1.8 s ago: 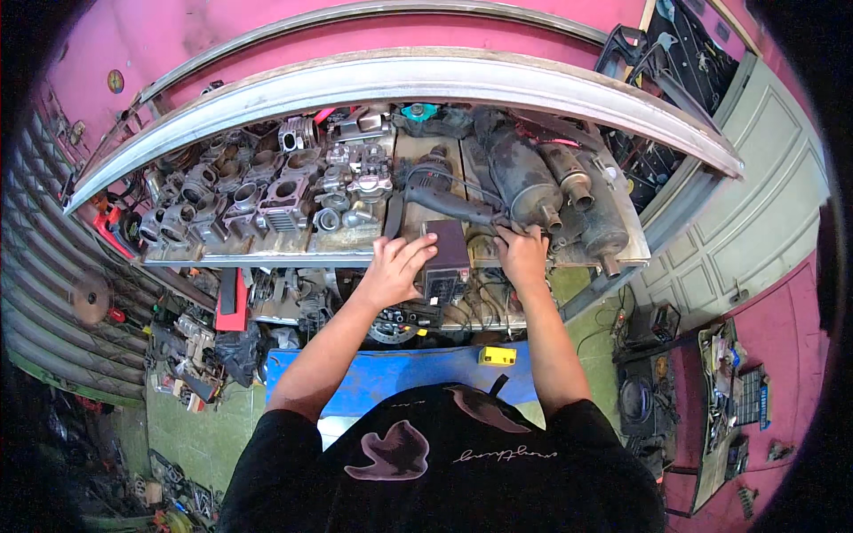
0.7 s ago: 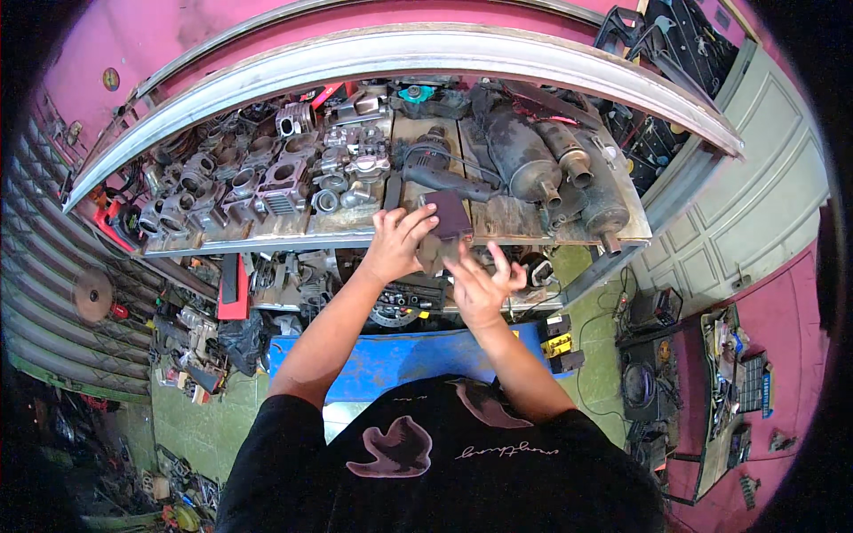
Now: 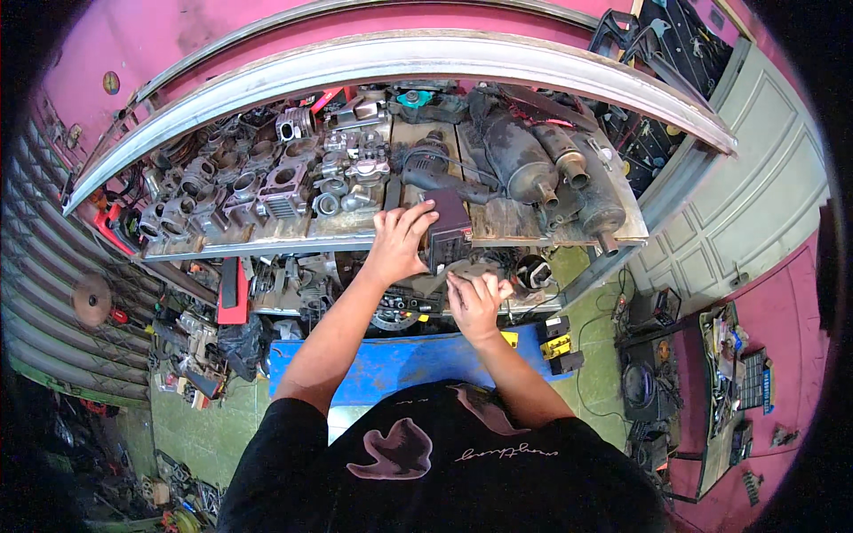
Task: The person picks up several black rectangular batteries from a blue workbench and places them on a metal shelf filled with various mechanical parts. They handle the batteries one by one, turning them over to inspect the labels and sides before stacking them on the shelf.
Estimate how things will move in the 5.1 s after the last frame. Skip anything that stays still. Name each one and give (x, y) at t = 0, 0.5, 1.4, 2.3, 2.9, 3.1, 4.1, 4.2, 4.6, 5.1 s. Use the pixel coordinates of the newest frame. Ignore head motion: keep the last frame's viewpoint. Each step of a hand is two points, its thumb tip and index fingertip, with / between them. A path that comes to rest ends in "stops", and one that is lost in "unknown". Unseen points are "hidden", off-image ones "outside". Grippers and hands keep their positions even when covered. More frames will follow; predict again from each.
black battery with blue-and-white lettering: (446, 228) (444, 221) (440, 208) (433, 225) (428, 221) (431, 220) (524, 307) (558, 334) (649, 423) (662, 482)
dirty gray-brown rag: (453, 276) (441, 263) (451, 246) (529, 223) (529, 223) (529, 223) (529, 223) (529, 223) hidden hidden
left hand: (429, 259)/(436, 211) (430, 246)/(426, 187) (433, 241)/(415, 177) (416, 263)/(418, 197) (413, 273)/(415, 212) (407, 261)/(420, 208) (489, 331)/(506, 275) (514, 352)/(545, 303) (610, 428)/(657, 400) (635, 481)/(679, 459)
right hand: (452, 282)/(453, 273) (447, 273)/(451, 268) (469, 249)/(456, 242) (460, 238)/(433, 184) (447, 248)/(445, 188) (449, 251)/(450, 186) (528, 341)/(561, 304) (556, 368)/(592, 334) (634, 446)/(670, 427) (651, 496)/(673, 488)

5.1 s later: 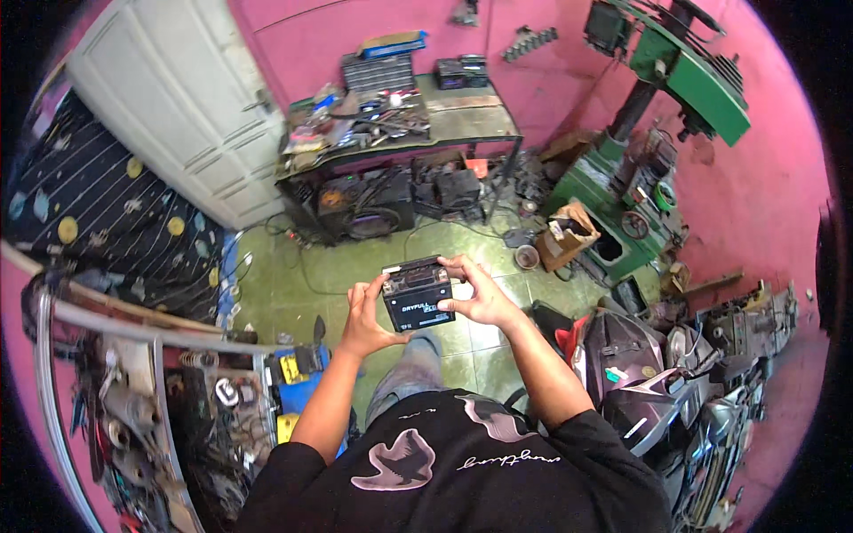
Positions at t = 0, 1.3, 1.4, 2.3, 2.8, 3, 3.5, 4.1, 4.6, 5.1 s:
black battery with blue-and-white lettering: (418, 293) (462, 82) stops
left hand: (411, 333)/(384, 272) (448, 118)/(448, 85) (448, 119)/(446, 86) (448, 111)/(438, 95) (446, 112)/(435, 93) (448, 114)/(435, 92) (452, 115)/(433, 95) (445, 259)/(423, 262) (458, 362)/(454, 377) (429, 385)/(429, 395)
right hand: (438, 309)/(440, 260) (469, 105)/(473, 87) (468, 106)/(470, 88) (465, 110)/(470, 98) (465, 107)/(470, 91) (463, 109)/(469, 90) (465, 109)/(470, 92) (480, 198)/(470, 196) (466, 235)/(460, 235) (401, 271)/(395, 269)

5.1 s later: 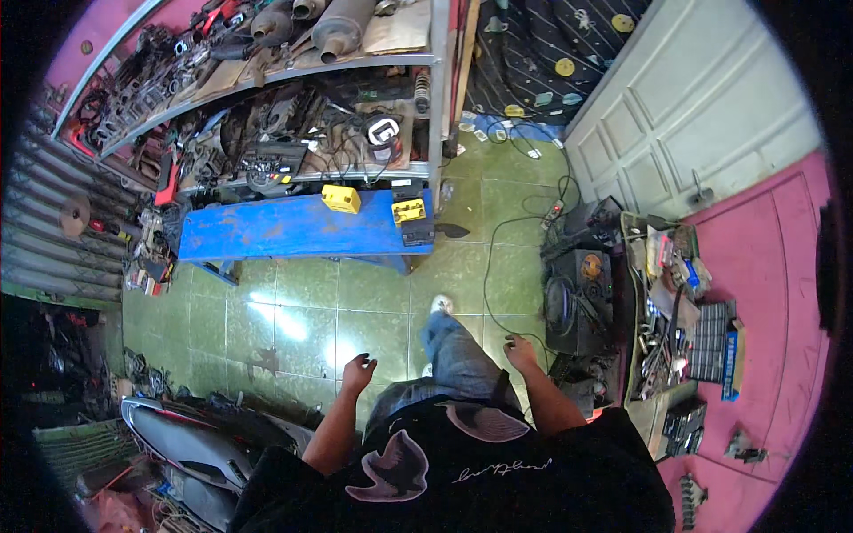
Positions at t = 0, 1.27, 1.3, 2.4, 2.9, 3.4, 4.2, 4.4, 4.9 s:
black YTZ6V battery: (417, 232) (414, 253) (411, 252) (219, 110) (232, 78) (249, 75) stops
dirty gray-brown rag: hidden hidden hidden (250, 60) (274, 60) (294, 60) (244, 72) (223, 95) (276, 66)
left hand: (376, 360)/(366, 355) (400, 273)/(400, 247) (398, 273)/(397, 248) (201, 137)/(198, 103) (212, 94)/(214, 67) (226, 76)/(231, 59) stops
right hand: (503, 347)/(506, 339) (429, 269)/(429, 243) (427, 271)/(427, 243) (232, 126)/(230, 87) (243, 81)/(250, 48) (289, 73)/(290, 67) (240, 80)/(232, 72) (232, 96)/(224, 91) (264, 83)/(259, 70)

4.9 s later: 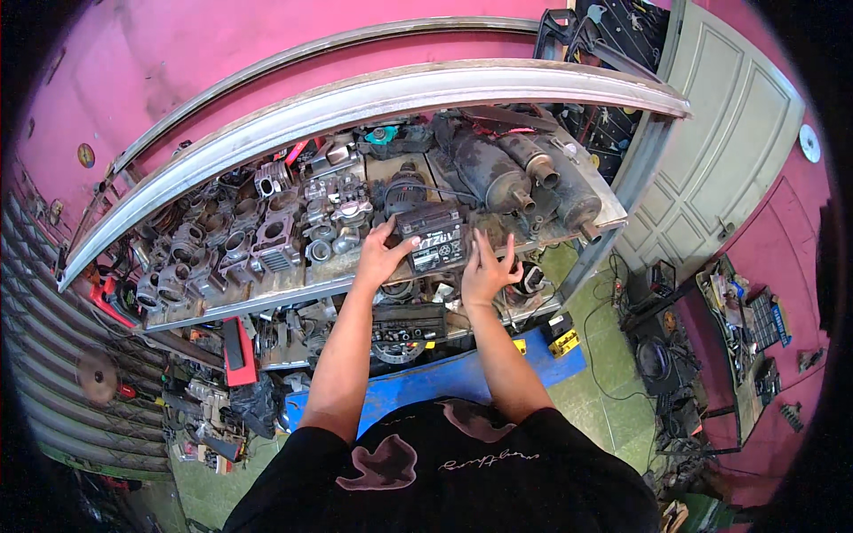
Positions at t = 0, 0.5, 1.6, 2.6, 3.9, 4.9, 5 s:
black YTZ6V battery: (433, 237) (429, 240) (424, 231) (407, 241) (383, 246) (396, 243) (391, 246)
dirty gray-brown rag: (488, 233) (505, 226) (454, 265) (447, 264) (423, 223) (431, 219) (424, 220)
left hand: (417, 242)/(401, 216) (416, 255)/(399, 219) (436, 256)/(410, 226) (437, 274)/(392, 259) (370, 256)/(360, 279) (374, 263)/(364, 220) (370, 263)/(356, 225)
right hand: (469, 252)/(464, 237) (496, 233)/(497, 226) (449, 272)/(449, 264) (437, 272)/(434, 250) (409, 252)/(400, 249) (428, 223)/(422, 209) (423, 239)/(418, 214)

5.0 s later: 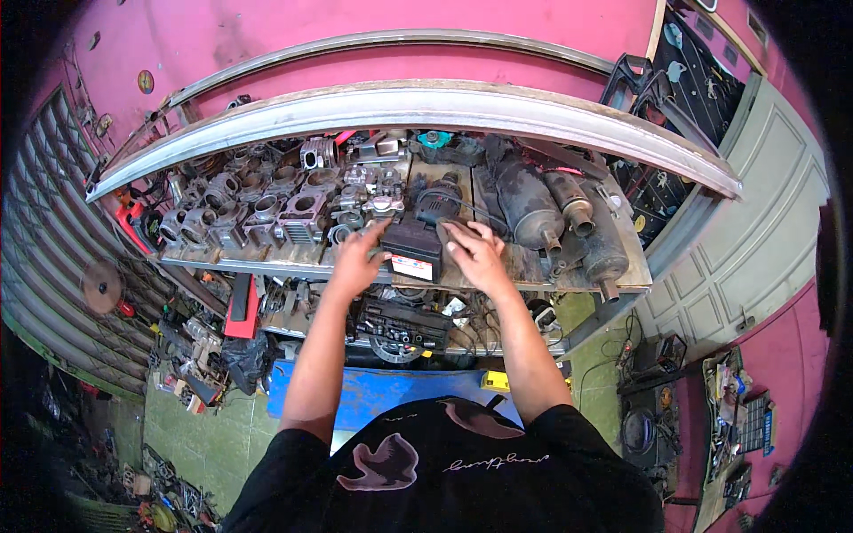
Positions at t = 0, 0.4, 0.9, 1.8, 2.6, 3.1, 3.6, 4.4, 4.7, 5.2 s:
black YTZ6V battery: (413, 249) (422, 250) (423, 245) (418, 246) (427, 240) (426, 247) (418, 247) (431, 248) (427, 239) (437, 258)
dirty gray-brown rag: (452, 233) (451, 259) (433, 266) (447, 234) (470, 273) (443, 232) (435, 228) (475, 284) (510, 259) (467, 262)
left hand: (389, 259)/(386, 220) (419, 299)/(408, 235) (428, 276)/(402, 218) (429, 278)/(404, 217) (438, 267)/(401, 216) (422, 226)/(410, 221) (418, 230)/(409, 223) (434, 249)/(415, 224) (435, 261)/(414, 217) (423, 302)/(431, 255)
right hand: (445, 251)/(448, 226) (427, 277)/(457, 239) (427, 280)/(425, 258) (440, 256)/(433, 233) (463, 274)/(465, 264) (439, 254)/(435, 240) (442, 245)/(427, 234) (476, 294)/(467, 285) (502, 281)/(498, 267) (446, 276)/(460, 250)

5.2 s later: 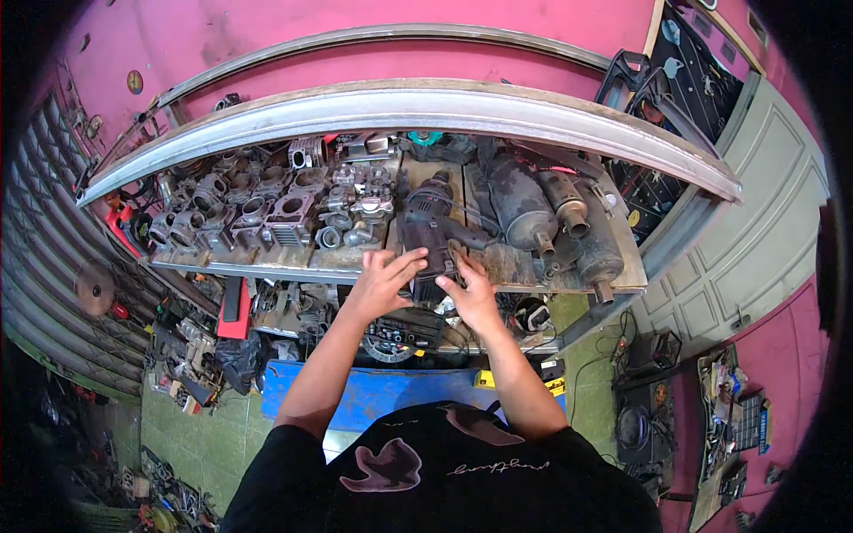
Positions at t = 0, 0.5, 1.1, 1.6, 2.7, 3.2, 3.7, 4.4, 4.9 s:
black YTZ6V battery: (426, 261) (421, 254) (417, 244) (418, 246) (423, 252) (405, 252) (414, 270) (515, 432) (582, 524)
dirty gray-brown rag: (457, 265) (461, 270) (413, 263) (412, 267) (497, 257) (506, 259) (515, 261) (515, 261) hidden
left hand: (413, 305)/(421, 258) (428, 288)/(401, 220) (425, 291)/(397, 228) (423, 293)/(397, 227) (421, 292)/(401, 228) (389, 281)/(363, 239) (394, 306)/(390, 253) (480, 443)/(526, 389) (555, 525)/(603, 494)
right hand: (436, 279)/(450, 252) (451, 280)/(452, 259) (439, 272)/(416, 265) (435, 272)/(416, 264) (494, 271)/(506, 251) (442, 256)/(404, 218) (432, 282)/(429, 238) (502, 467)/(559, 423) outside/(606, 523)

